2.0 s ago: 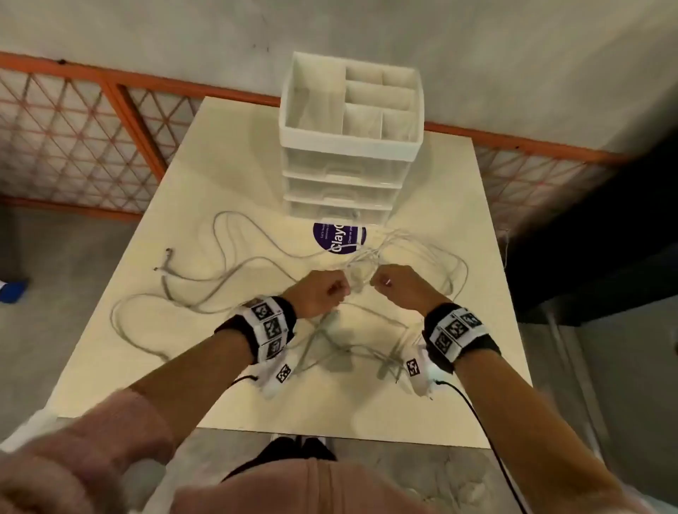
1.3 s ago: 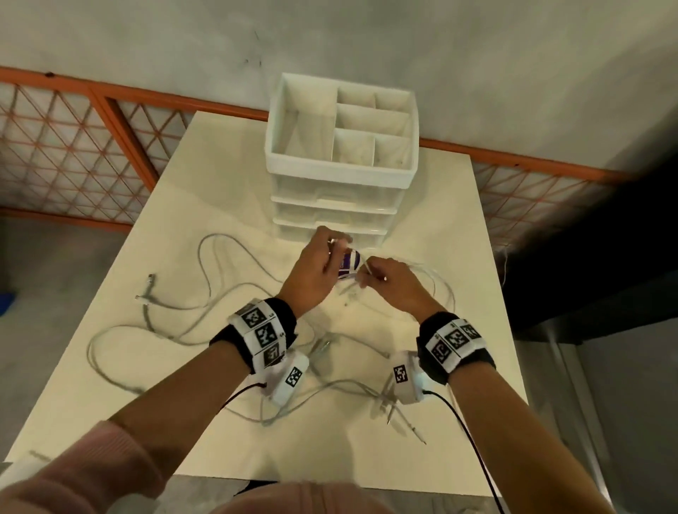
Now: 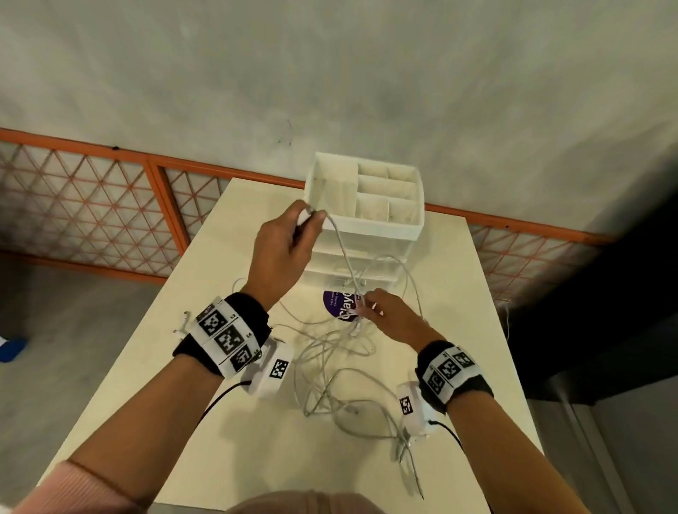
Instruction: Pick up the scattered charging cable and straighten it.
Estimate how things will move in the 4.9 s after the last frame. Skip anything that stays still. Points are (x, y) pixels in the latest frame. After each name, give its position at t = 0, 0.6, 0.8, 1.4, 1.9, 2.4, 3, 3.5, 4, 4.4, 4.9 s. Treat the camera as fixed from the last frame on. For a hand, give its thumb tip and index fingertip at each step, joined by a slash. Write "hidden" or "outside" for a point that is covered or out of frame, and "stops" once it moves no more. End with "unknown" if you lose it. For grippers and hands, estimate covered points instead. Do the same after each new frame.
bunch of white charging cables: (339, 344) (340, 342) (341, 337) (347, 332) (339, 346) (343, 345) (340, 341) (345, 359) (334, 383) (333, 380) (330, 366)
left hand: (322, 213)/(316, 227) (327, 283)/(325, 260) (346, 281)/(345, 262) (268, 207)/(266, 209) (349, 288)/(346, 277) (317, 265)/(305, 282) (254, 229)/(240, 256) (268, 288)/(236, 313) (282, 430)/(242, 421) (296, 427)/(270, 429) (300, 376)/(295, 379)
right hand: (359, 308)/(367, 315) (347, 275)/(367, 287) (348, 262)/(361, 279) (378, 313)/(387, 327) (361, 272)/(356, 284) (375, 298)/(381, 298) (388, 295)/(399, 297) (417, 296)/(434, 300) (403, 446)/(430, 456) (384, 430)/(373, 424) (357, 365)/(358, 361)

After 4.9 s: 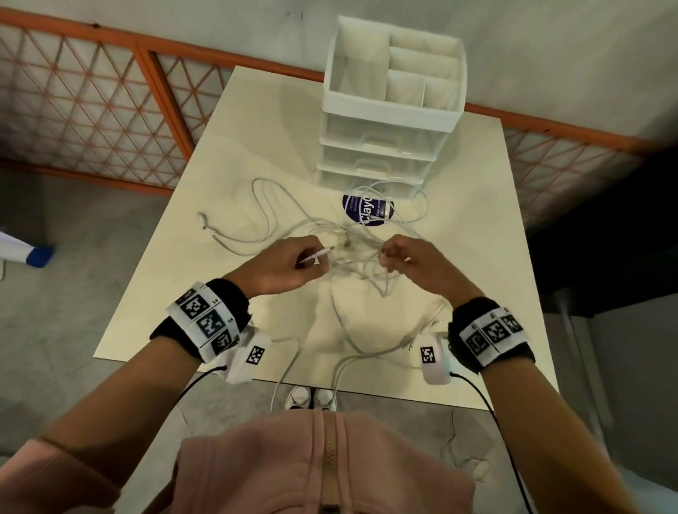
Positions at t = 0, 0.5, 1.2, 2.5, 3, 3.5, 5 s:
bunch of white charging cables: (355, 260) (360, 246) (367, 238) (375, 234) (378, 233) (380, 216) (358, 282)
left hand: (327, 267)/(322, 269) (366, 163)/(367, 182) (359, 210)/(353, 191) (363, 166)/(359, 174) (282, 123)/(279, 144) (254, 171)/(250, 177) (299, 292)/(277, 285)
right hand: (381, 262)/(382, 257) (378, 137)/(378, 147) (374, 207)/(381, 211) (399, 152)/(396, 179) (431, 190)/(429, 207) (449, 198)/(473, 207) (379, 298)/(370, 291)

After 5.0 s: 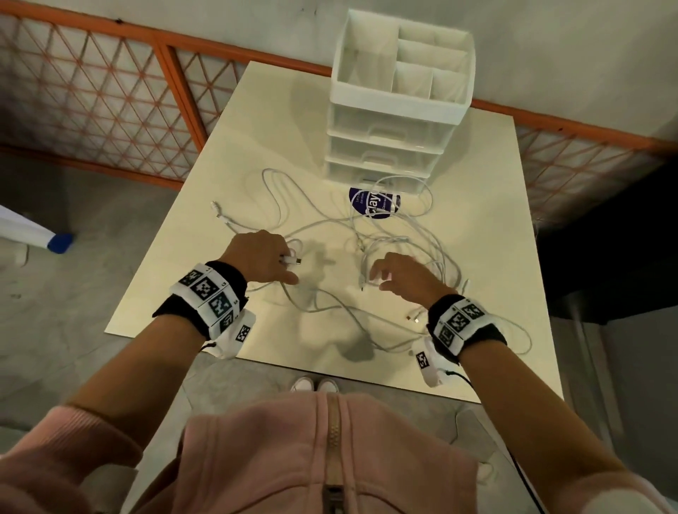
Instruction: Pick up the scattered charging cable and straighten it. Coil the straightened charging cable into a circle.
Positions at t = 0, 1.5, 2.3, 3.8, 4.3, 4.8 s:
bunch of white charging cables: (360, 270) (365, 229) (369, 218) (362, 216) (355, 226) (359, 262)
left hand: (302, 277)/(281, 270) (324, 98)/(329, 120) (269, 58)/(278, 86) (349, 125)/(347, 135) (318, 166)/(304, 172) (318, 288)/(300, 286)
right hand: (381, 288)/(373, 281) (390, 202)/(393, 208) (416, 193)/(429, 216) (383, 174)/(384, 185) (450, 132)/(433, 149) (407, 291)/(428, 300)

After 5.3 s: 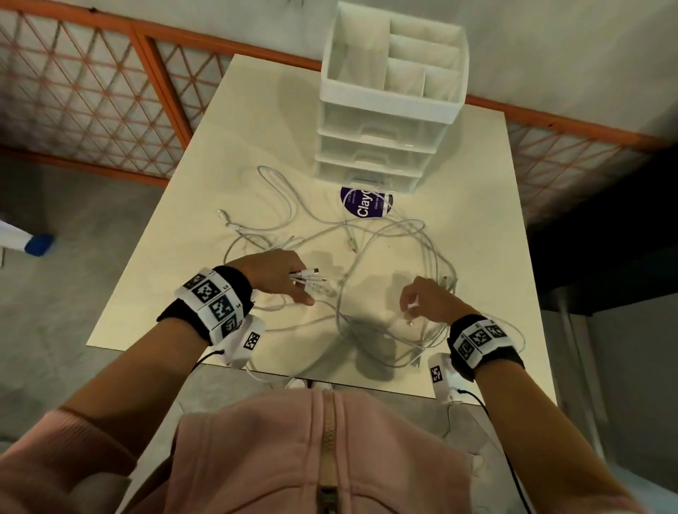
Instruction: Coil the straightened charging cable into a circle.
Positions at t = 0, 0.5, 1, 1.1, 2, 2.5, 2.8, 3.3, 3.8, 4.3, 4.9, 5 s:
bunch of white charging cables: (344, 281) (349, 245) (330, 233) (328, 239) (354, 223) (362, 158) (372, 139) (369, 151) (352, 140) (340, 115) (334, 249) (338, 261)
left hand: (315, 302)/(297, 293) (349, 235)/(331, 225) (343, 159)/(351, 177) (347, 138)/(351, 167) (344, 177)/(339, 178) (267, 143)/(253, 154) (342, 146)/(325, 76) (365, 155)/(372, 109) (285, 88)/(272, 110) (266, 111)/(260, 130) (353, 201)/(340, 202) (361, 220)/(347, 219)
right hand: (407, 321)/(405, 314) (374, 198)/(368, 196) (327, 221)/(339, 163) (316, 230)/(312, 170) (356, 178)/(366, 186) (388, 170)/(403, 186) (388, 146)/(385, 139) (369, 162)/(364, 162) (392, 188)/(398, 204) (414, 130)/(406, 133) (429, 295)/(417, 287) (438, 320)/(421, 316)

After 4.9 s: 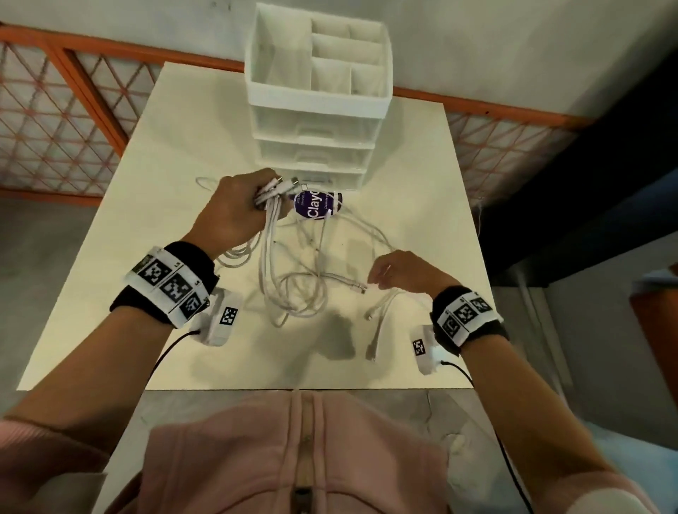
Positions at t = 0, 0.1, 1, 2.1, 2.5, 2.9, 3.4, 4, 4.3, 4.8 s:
bunch of white charging cables: (275, 254) (281, 266) (317, 271) (283, 221) (301, 178) (317, 220) (316, 243) (321, 229) (312, 235) (308, 234)
left hand: (289, 204)/(276, 206) (301, 222)/(285, 223) (338, 194)/(335, 190) (181, 66)/(183, 109) (302, 191)/(295, 189) (226, 154)/(233, 167) (250, 192)/(235, 195) (286, 145)/(281, 163) (307, 167)/(293, 170) (296, 146)/(288, 165)
right hand: (382, 288)/(370, 282) (395, 312)/(378, 310) (328, 184)/(339, 172) (324, 250)/(336, 257) (307, 154)/(321, 154) (345, 211)/(362, 173) (400, 293)/(388, 286) (370, 187)/(368, 180) (337, 161)/(319, 166) (317, 163)/(319, 164)

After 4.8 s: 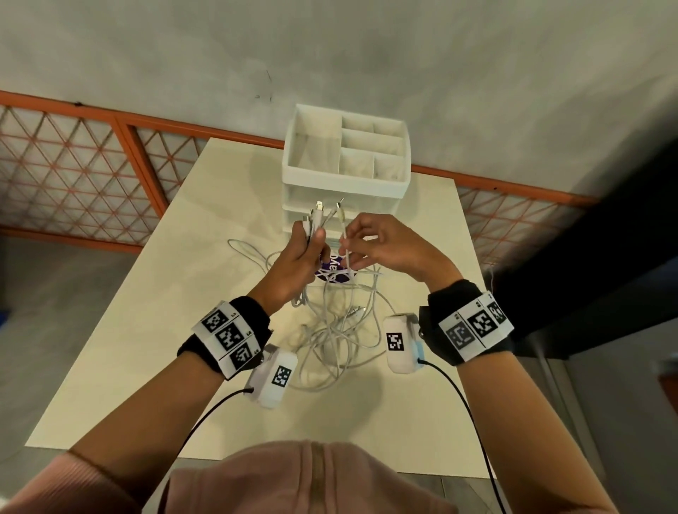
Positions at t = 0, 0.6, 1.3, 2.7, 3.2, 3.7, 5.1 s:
bunch of white charging cables: (331, 305) (331, 306) (327, 306) (330, 307) (332, 306) (329, 306) (320, 274)
left hand: (325, 226)/(317, 241) (337, 229)/(339, 233) (333, 226)/(338, 225) (342, 232)/(342, 236) (330, 219)/(340, 230) (345, 225)/(353, 237) (314, 277)/(309, 257)
right hand: (343, 241)/(344, 241) (339, 205)/(350, 199) (350, 210)/(342, 193) (339, 213)/(336, 202) (349, 223)/(342, 217) (346, 219)/(342, 208) (321, 281)/(319, 259)

